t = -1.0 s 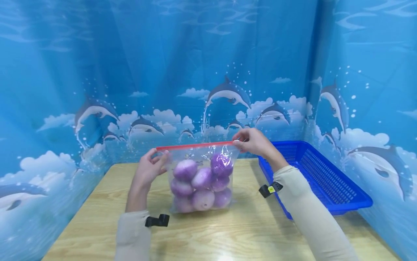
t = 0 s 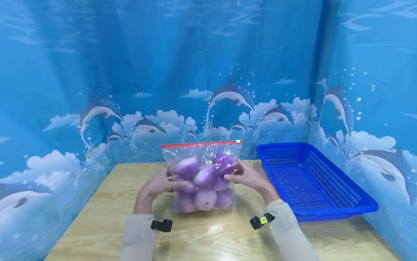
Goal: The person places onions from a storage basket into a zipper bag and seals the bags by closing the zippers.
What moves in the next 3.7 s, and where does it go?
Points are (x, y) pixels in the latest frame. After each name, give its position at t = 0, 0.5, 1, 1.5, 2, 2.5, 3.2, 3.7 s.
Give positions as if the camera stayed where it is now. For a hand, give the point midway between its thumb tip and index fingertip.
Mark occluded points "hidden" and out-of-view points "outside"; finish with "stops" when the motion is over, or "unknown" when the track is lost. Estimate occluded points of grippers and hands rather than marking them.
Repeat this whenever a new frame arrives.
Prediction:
clear zipper bag of purple onions: (204, 179) (203, 179) (204, 179) (207, 179) (209, 186) (210, 187) (208, 189) hidden
right hand: (226, 165) (225, 168) (226, 167) (229, 165) (230, 168) (232, 170) (228, 176) unknown

